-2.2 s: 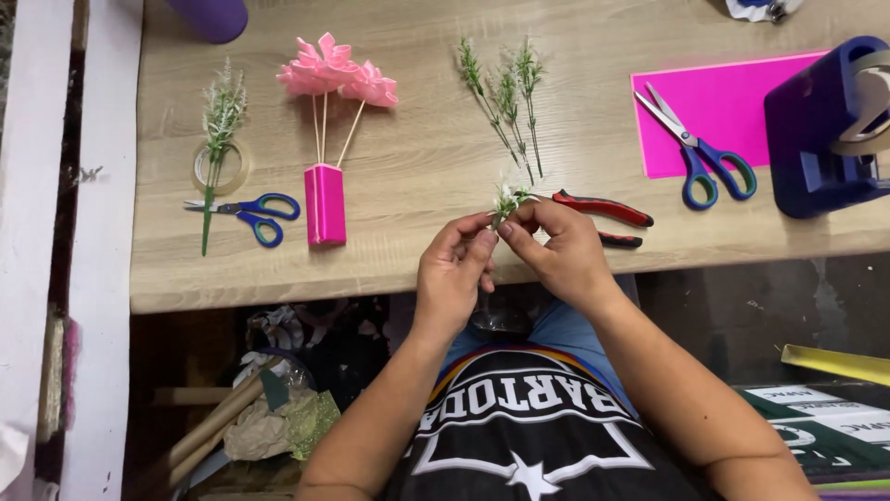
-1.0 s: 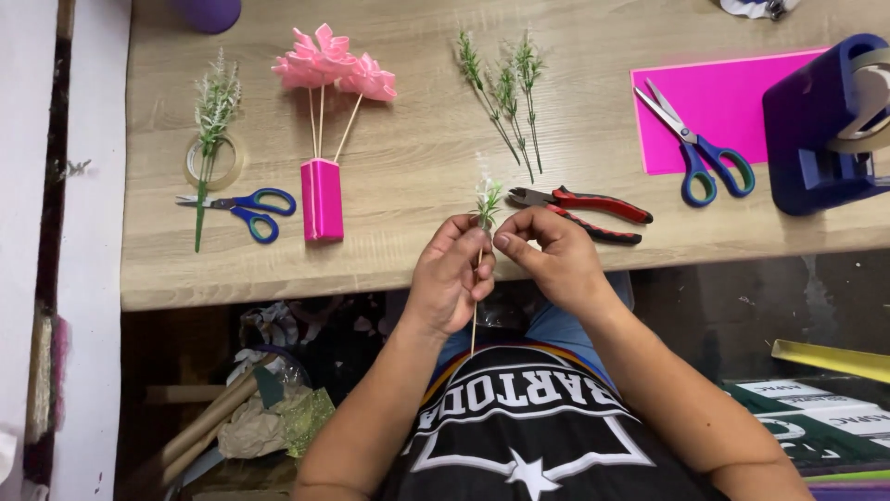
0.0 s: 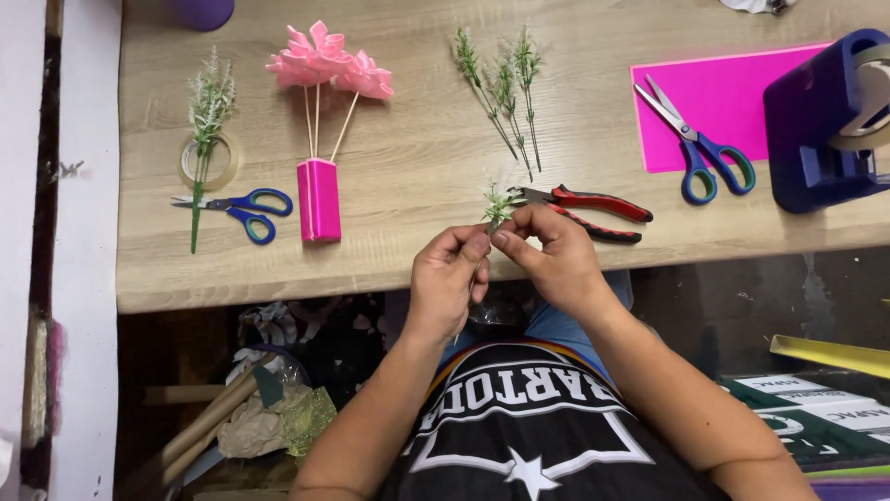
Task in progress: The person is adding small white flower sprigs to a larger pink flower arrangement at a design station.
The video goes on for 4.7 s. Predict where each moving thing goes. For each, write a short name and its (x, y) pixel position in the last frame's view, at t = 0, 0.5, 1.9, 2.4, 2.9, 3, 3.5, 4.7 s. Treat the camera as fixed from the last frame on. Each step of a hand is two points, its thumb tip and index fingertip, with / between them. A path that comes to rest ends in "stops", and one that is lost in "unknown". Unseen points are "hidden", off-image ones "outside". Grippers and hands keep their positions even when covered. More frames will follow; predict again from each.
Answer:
white flower sprig on wooden skewer: (488, 234) (497, 240) (513, 248) (521, 246) (527, 250) (524, 252) (522, 244) (585, 86)
left hand: (483, 234)/(488, 235) (490, 237)/(484, 242) (500, 263)/(508, 280) (500, 257)/(505, 276) (503, 264)/(505, 283) (498, 265)/(507, 287) (499, 278)/(507, 280) (330, 175)/(298, 174)
right hand: (496, 235)/(500, 230) (490, 244)/(493, 240) (508, 252)/(522, 252) (509, 260)/(517, 263) (503, 270)/(508, 258) (500, 275)/(504, 263) (499, 263)/(509, 260) (592, 89)/(599, 85)

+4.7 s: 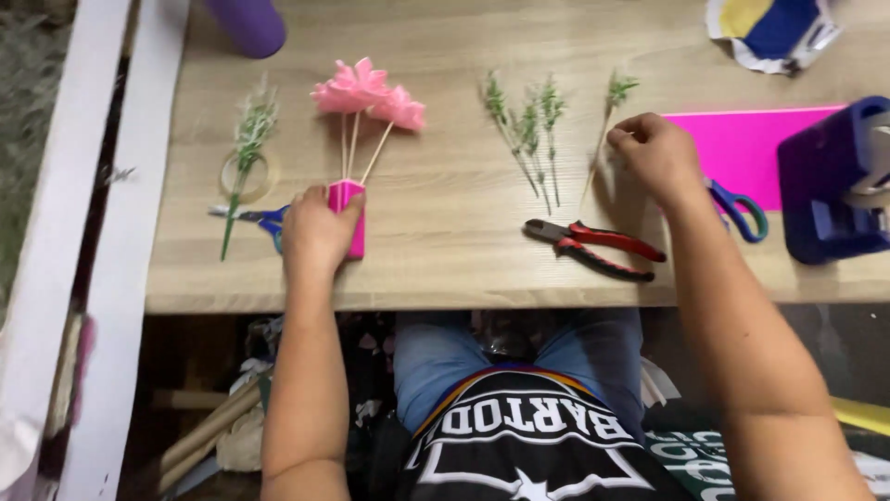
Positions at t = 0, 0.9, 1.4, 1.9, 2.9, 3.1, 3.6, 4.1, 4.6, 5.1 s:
pink vase with three pink flowers: (355, 160) (408, 149) (396, 143) (398, 149) stops
green sprig with white tips: (505, 122) (468, 90) (527, 71) (488, 76) (477, 79) (476, 80) (465, 85) (470, 92) (474, 107) (472, 104)
left hand: (360, 197)/(330, 194) (422, 191)/(405, 189) (426, 185)/(402, 176) (425, 179)/(408, 192) (417, 183)/(410, 189) (416, 185)/(410, 190) (416, 185)/(412, 187) (415, 191)/(416, 192) (417, 194)/(413, 188) (420, 196)/(410, 185)
right hand: (612, 135)/(619, 131) (521, 163)/(533, 163) (517, 156)/(518, 143) (464, 169)/(478, 149) (455, 174)/(464, 152) (450, 171)/(459, 149) (448, 166)/(453, 144) (451, 165)/(454, 143) (458, 163)/(459, 141) (459, 161)/(459, 140)

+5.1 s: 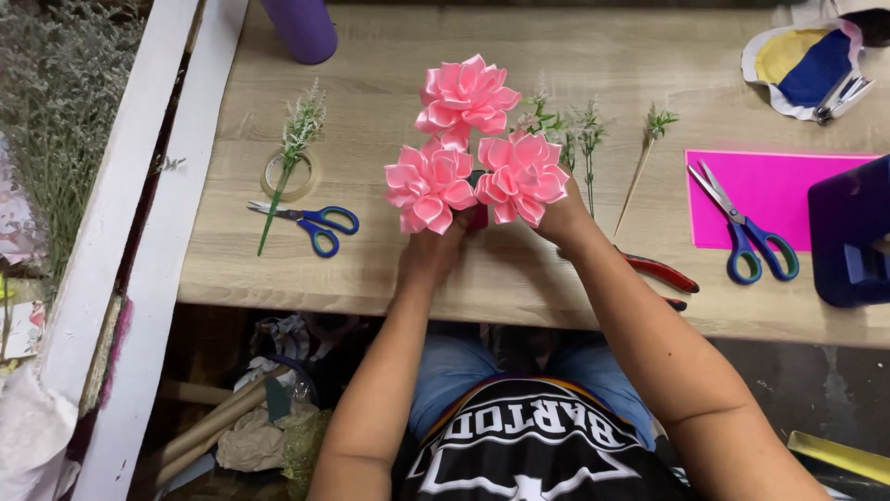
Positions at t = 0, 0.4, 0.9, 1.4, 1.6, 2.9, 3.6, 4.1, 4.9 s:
pink vase with three pink flowers: (471, 159) (469, 159) (466, 162) (478, 162) (476, 160) (566, 180) (548, 179) (543, 181) (540, 185)
green sprig with white tips: (537, 120) (536, 121) (528, 116) (549, 115) (549, 111) (639, 161) (625, 150) (621, 151) (615, 155)
green sprig with white tips: (588, 149) (588, 149) (595, 148) (624, 117) (583, 120) (377, 161) (455, 121) (461, 129) (461, 158)
shorter green sprig with white tips: (569, 153) (569, 153) (569, 153) (607, 110) hidden hidden hidden hidden hidden
left hand: (472, 204)/(456, 193) (482, 193)/(456, 194) (488, 188)/(445, 190) (498, 202)/(472, 195) (493, 214)/(475, 195) (429, 188)/(424, 178) (488, 182)/(464, 155) (490, 198)/(482, 183) (489, 215)/(486, 199)
right hand: (507, 174)/(508, 154) (542, 168)/(541, 149) (590, 194)/(600, 193) (622, 165)/(626, 159) (620, 168)/(615, 158) (502, 228)/(530, 225) (540, 269)/(557, 258) (548, 284)/(562, 267) (553, 295)/(563, 270)

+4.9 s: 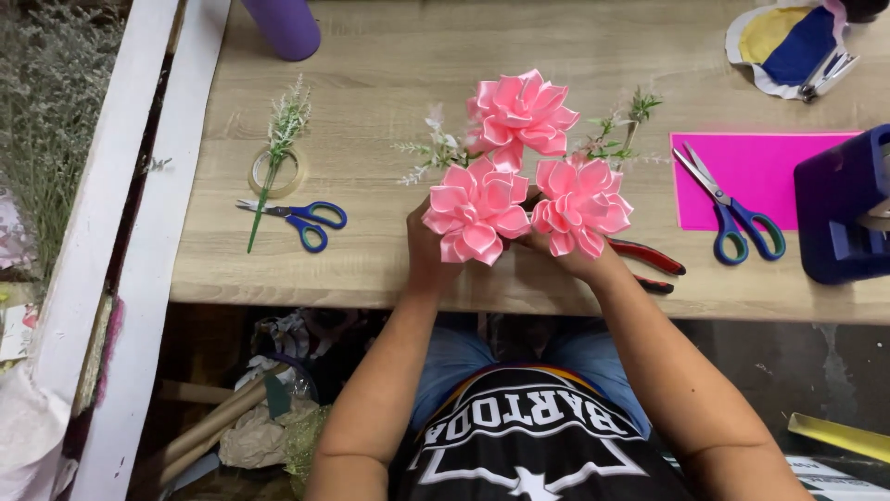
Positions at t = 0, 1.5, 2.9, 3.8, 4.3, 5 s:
pink vase with three pink flowers: (527, 178) (461, 140) (433, 138) (432, 136) (526, 125) (460, 127)
white flower sprig on wooden skewer: (633, 131) (633, 131) (633, 131) (631, 110) (557, 169) (469, 189)
green sprig with white tips: (601, 145) (527, 77) (484, 68) (480, 69) (625, 80) (543, 50)
green sprig with white tips: (437, 153) (378, 124) (344, 127) (345, 114) (454, 59) (352, 69)
red and black cutting pliers: (637, 263) (637, 263) (637, 263) (637, 263) (637, 263) (594, 259)
left hand: (472, 209)/(470, 194) (476, 200)/(458, 188) (463, 197)/(441, 176) (469, 203)/(456, 179) (532, 207)/(527, 174) (482, 203)/(466, 169)
right hand: (543, 287)/(553, 262) (646, 306)/(653, 314) (554, 163)/(557, 153) (613, 165)/(612, 160) (639, 235)/(637, 217) (586, 277)/(585, 274)

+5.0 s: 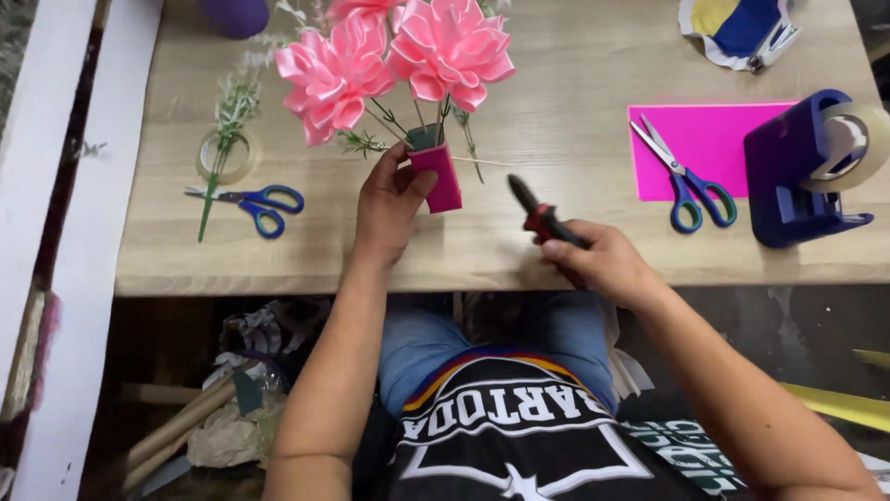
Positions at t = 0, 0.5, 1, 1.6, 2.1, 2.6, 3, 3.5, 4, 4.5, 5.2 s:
pink vase with three pink flowers: (410, 95) (411, 103) (402, 114) (416, 114) (430, 115) (428, 115) (453, 122) (460, 128) stops
white flower sprig on wooden skewer: (410, 150) (411, 160) (409, 166) (416, 166) (427, 170) (424, 171) (447, 173) (460, 158) (478, 138) (462, 112) (475, 98)
green sprig with white tips: (489, 11) (495, 5) (480, 24) (498, 29) (510, 36) (502, 38) (544, 45) (549, 72) (514, 63) (522, 64) (517, 57)
green sprig with white tips: (289, 31) (290, 47) (286, 56) (308, 50) (329, 52) (331, 53) (351, 56) (362, 90) (372, 131) (376, 141) (373, 143)
red and black cutting pliers: (547, 225) (526, 227) (526, 218) (537, 214) (547, 213) (582, 195) (592, 194) (590, 203) stops
left hand: (436, 174)/(419, 140) (442, 187)/(423, 153) (433, 190)/(416, 156) (445, 192)/(428, 159) (456, 196)/(440, 166) (451, 196)/(439, 167) (471, 205)/(457, 171) (460, 205)/(441, 177) (464, 200)/(441, 176) (466, 195)/(439, 173) (465, 190)/(434, 171)
right hand: (543, 246)/(543, 245) (525, 244)/(521, 243) (537, 230)/(540, 245) (542, 232)/(546, 247) (547, 239)/(561, 233) (580, 223)/(600, 210) (538, 211)/(541, 181) (542, 181)/(550, 168) (485, 206)/(484, 193) (475, 181)/(478, 176) (465, 178)/(478, 179)

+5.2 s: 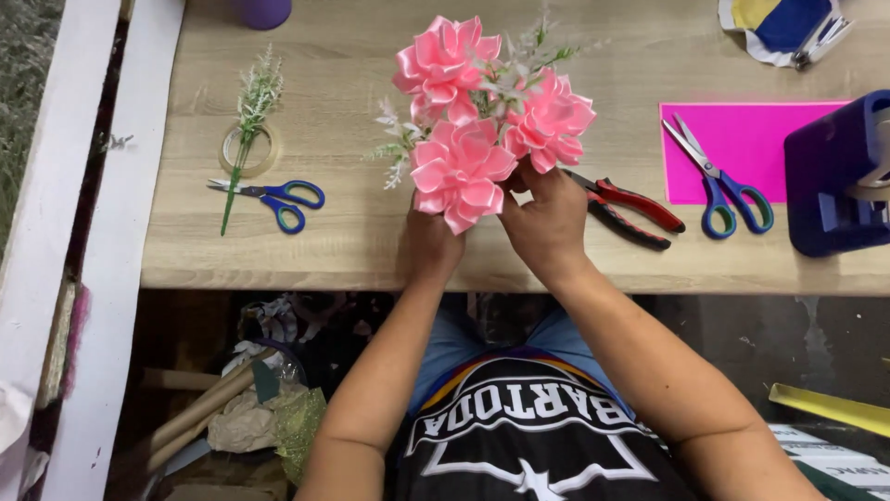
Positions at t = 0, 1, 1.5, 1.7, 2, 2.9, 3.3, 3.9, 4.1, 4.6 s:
white flower sprig on wooden skewer: (509, 100) (505, 85) (503, 95) (505, 103) (507, 114) (496, 116) stops

